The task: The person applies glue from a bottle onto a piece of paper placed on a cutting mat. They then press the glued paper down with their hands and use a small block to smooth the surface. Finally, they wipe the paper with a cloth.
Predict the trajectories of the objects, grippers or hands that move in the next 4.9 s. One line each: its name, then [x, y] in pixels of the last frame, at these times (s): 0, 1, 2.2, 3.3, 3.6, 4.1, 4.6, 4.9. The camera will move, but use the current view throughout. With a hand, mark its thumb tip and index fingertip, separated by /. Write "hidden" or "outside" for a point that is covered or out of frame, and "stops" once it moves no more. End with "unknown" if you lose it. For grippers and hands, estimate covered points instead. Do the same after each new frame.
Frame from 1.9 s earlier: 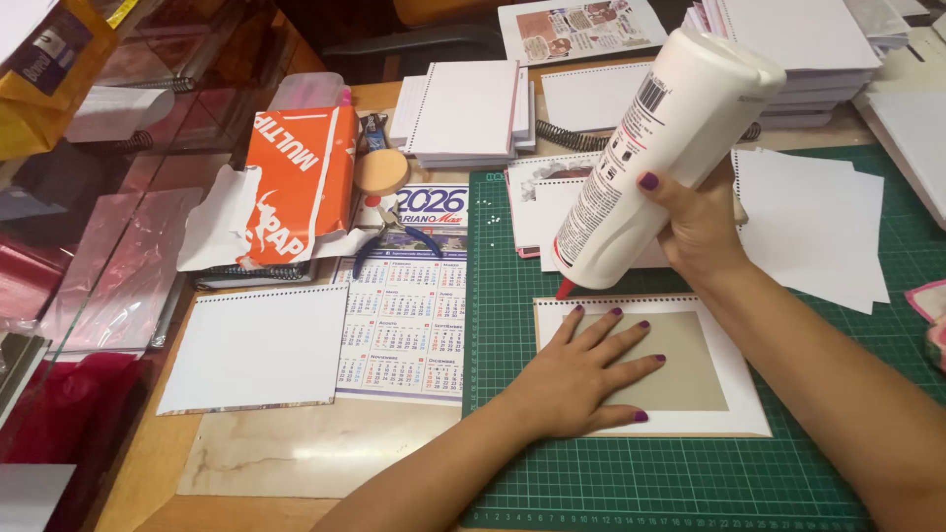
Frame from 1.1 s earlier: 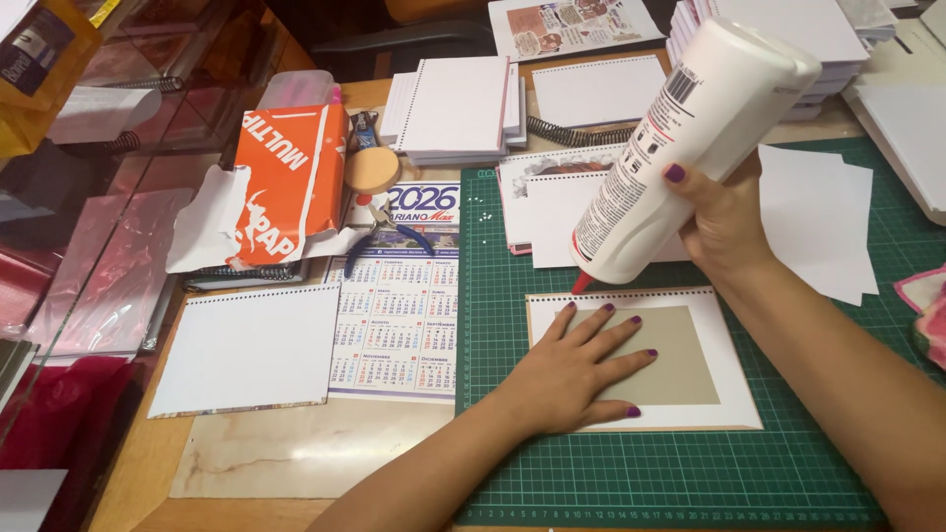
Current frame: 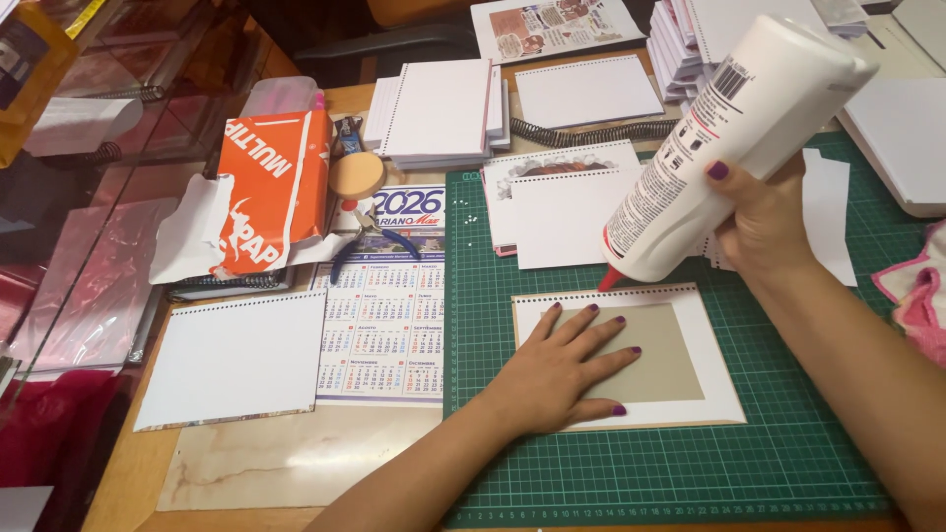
white glue bottle with red nozzle: [727, 152] [811, 151] [856, 148] [609, 173] [617, 172] [655, 166] [713, 162] [751, 162]
right hand: [707, 164]/[736, 106] [791, 160]/[826, 105] [858, 159]/[909, 101] [597, 172]/[623, 126] [608, 164]/[634, 124] [645, 156]/[674, 122] [708, 159]/[737, 118] [749, 159]/[778, 121]

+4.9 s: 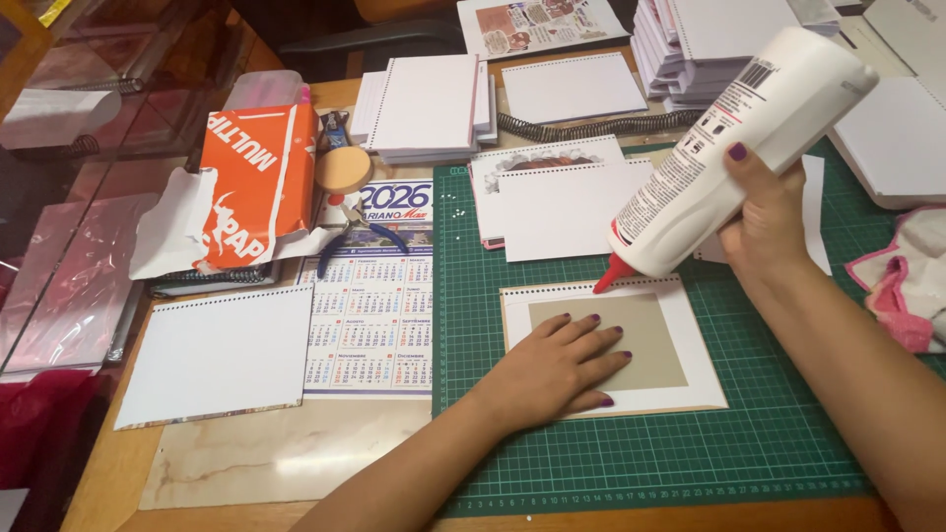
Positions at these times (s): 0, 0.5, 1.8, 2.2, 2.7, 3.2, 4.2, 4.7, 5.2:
white glue bottle with red nozzle: [733, 154] [800, 155] [862, 193] [876, 220] [888, 249] [793, 192] [665, 210] [657, 225] [656, 247]
left hand: [612, 402]/[626, 355] [612, 401]/[627, 355] [612, 403]/[627, 357] [612, 403]/[626, 358] [611, 404]/[627, 358] [511, 339]/[505, 295] [512, 368]/[480, 301] [500, 358]/[480, 301] [508, 362]/[485, 302]
right hand: [731, 150]/[759, 114] [799, 149]/[826, 113] [881, 183]/[891, 149] [899, 208]/[906, 172] [909, 237]/[926, 201] [813, 185]/[815, 152] [661, 203]/[691, 172] [653, 219]/[673, 183] [657, 240]/[670, 202]

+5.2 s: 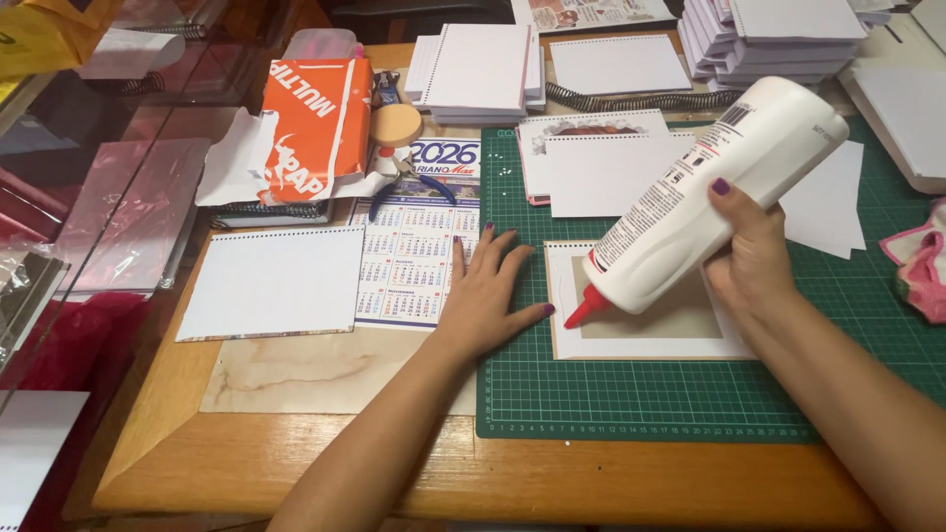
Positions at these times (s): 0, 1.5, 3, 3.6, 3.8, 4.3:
white glue bottle with red nozzle: [709, 197] [817, 213] [876, 139] [525, 80] [504, 90] [488, 100]
left hand: [550, 307]/[531, 251] [554, 322]/[532, 252] [549, 320]/[528, 250] [534, 302]/[528, 258] [531, 303]/[528, 259] [526, 293]/[524, 248]
right hand: [714, 186]/[724, 157] [829, 206]/[842, 167] [876, 177]/outside [489, 130]/[460, 148] [485, 142]/[458, 154] [473, 165]/[449, 167]

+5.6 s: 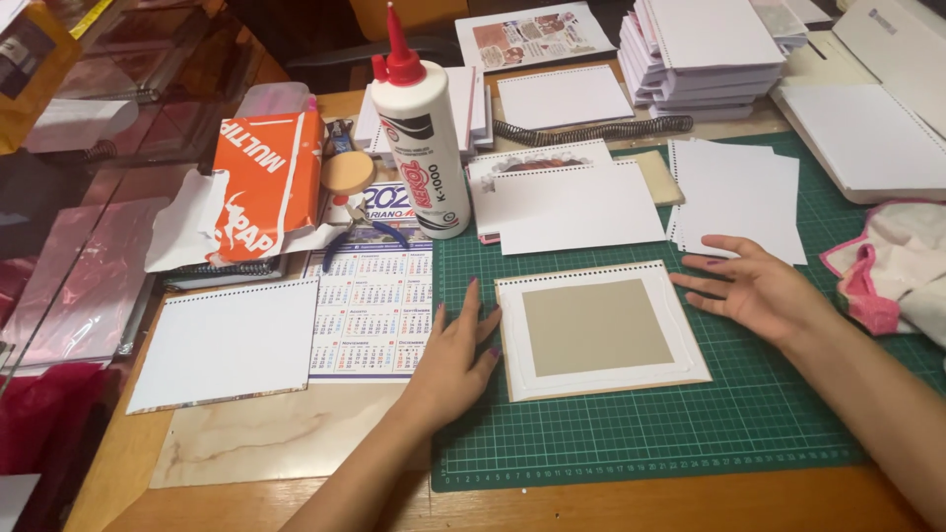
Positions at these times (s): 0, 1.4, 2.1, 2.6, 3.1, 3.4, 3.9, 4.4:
punched cover board with grey centre and white border: [599, 328] [597, 251] [583, 201] [556, 244] stops
left hand: [495, 351]/[474, 282] [444, 268]/[500, 257] [558, 219]/[518, 168] [530, 241]/[521, 177] [528, 240]/[520, 180] [527, 240]/[521, 181] [523, 239]/[515, 174] [528, 241]/[522, 183]
right hand: [713, 270]/[704, 242] [708, 244]/[719, 197] [768, 193]/[758, 158] [688, 200]/[660, 157] [674, 217]/[649, 177] [675, 217]/[655, 173] [685, 220]/[651, 198] [623, 275]/[590, 212]

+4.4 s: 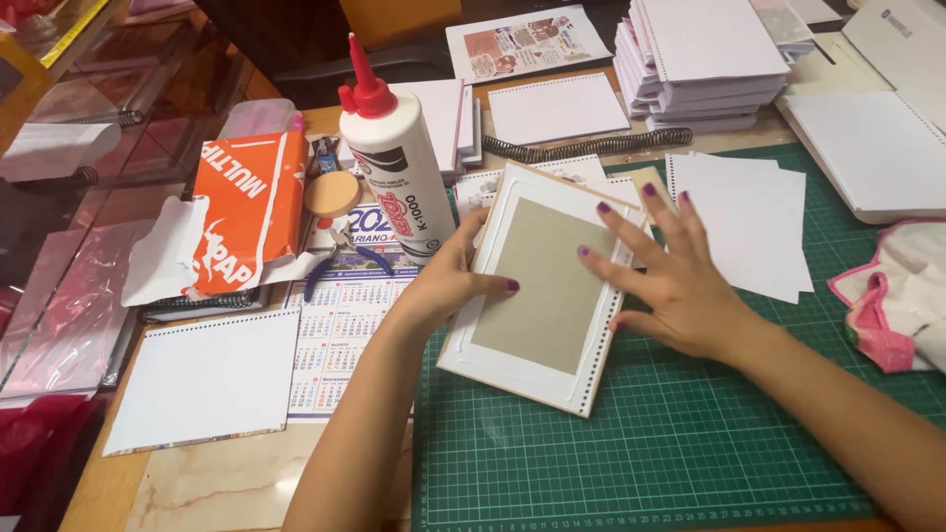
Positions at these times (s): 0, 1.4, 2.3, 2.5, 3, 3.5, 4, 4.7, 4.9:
punched cover board with grey centre and white border: [542, 287] [530, 271] [534, 251] [533, 248] [537, 251] [539, 257] [542, 266] [545, 258] [547, 256]
left hand: [514, 285]/[509, 219] [497, 273]/[484, 203] [501, 260]/[479, 199] [499, 258]/[477, 202] [503, 261]/[482, 202] [505, 264]/[487, 201] [509, 273]/[494, 203] [512, 268]/[493, 199] [515, 264]/[493, 201]
right hand: [615, 325]/[580, 254] [654, 313]/[606, 259] [654, 339]/[609, 298] [658, 363]/[609, 323] [718, 269]/[635, 248] [645, 213]/[589, 200] [654, 208]/[613, 179] [656, 287]/[609, 256] [654, 314]/[606, 278]

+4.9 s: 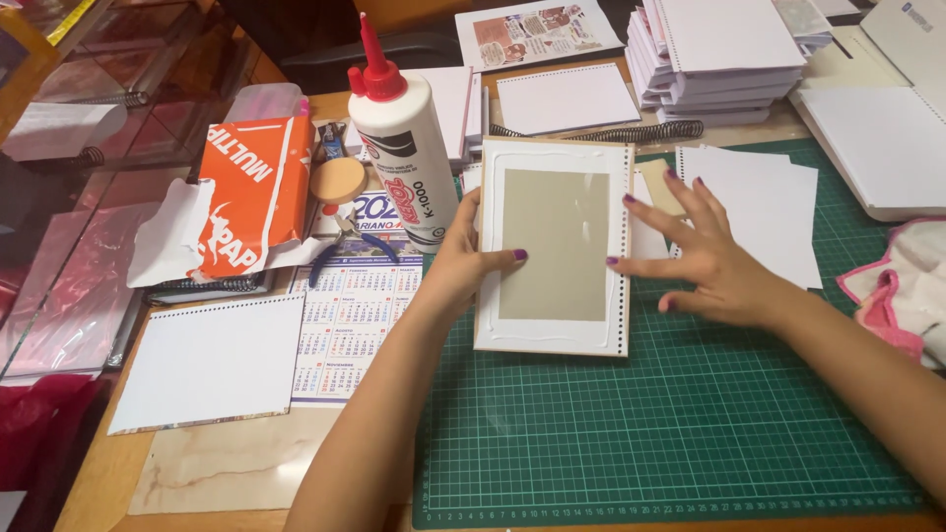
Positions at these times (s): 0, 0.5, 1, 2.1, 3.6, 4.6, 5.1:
punched cover board with grey centre and white border: [554, 245] [557, 249] [553, 247] [550, 250] [555, 254] [576, 248] [581, 256]
left hand: [522, 253]/[500, 189] [526, 257]/[503, 195] [522, 256]/[500, 194] [516, 256]/[498, 194] [522, 261]/[506, 197] [554, 254]/[515, 179] [562, 264]/[519, 197]
right hand: [662, 305]/[613, 269] [665, 379]/[613, 330] [664, 396]/[615, 343] [669, 357]/[623, 295] [658, 235]/[629, 183] [601, 223]/[596, 156] [580, 224]/[577, 168]

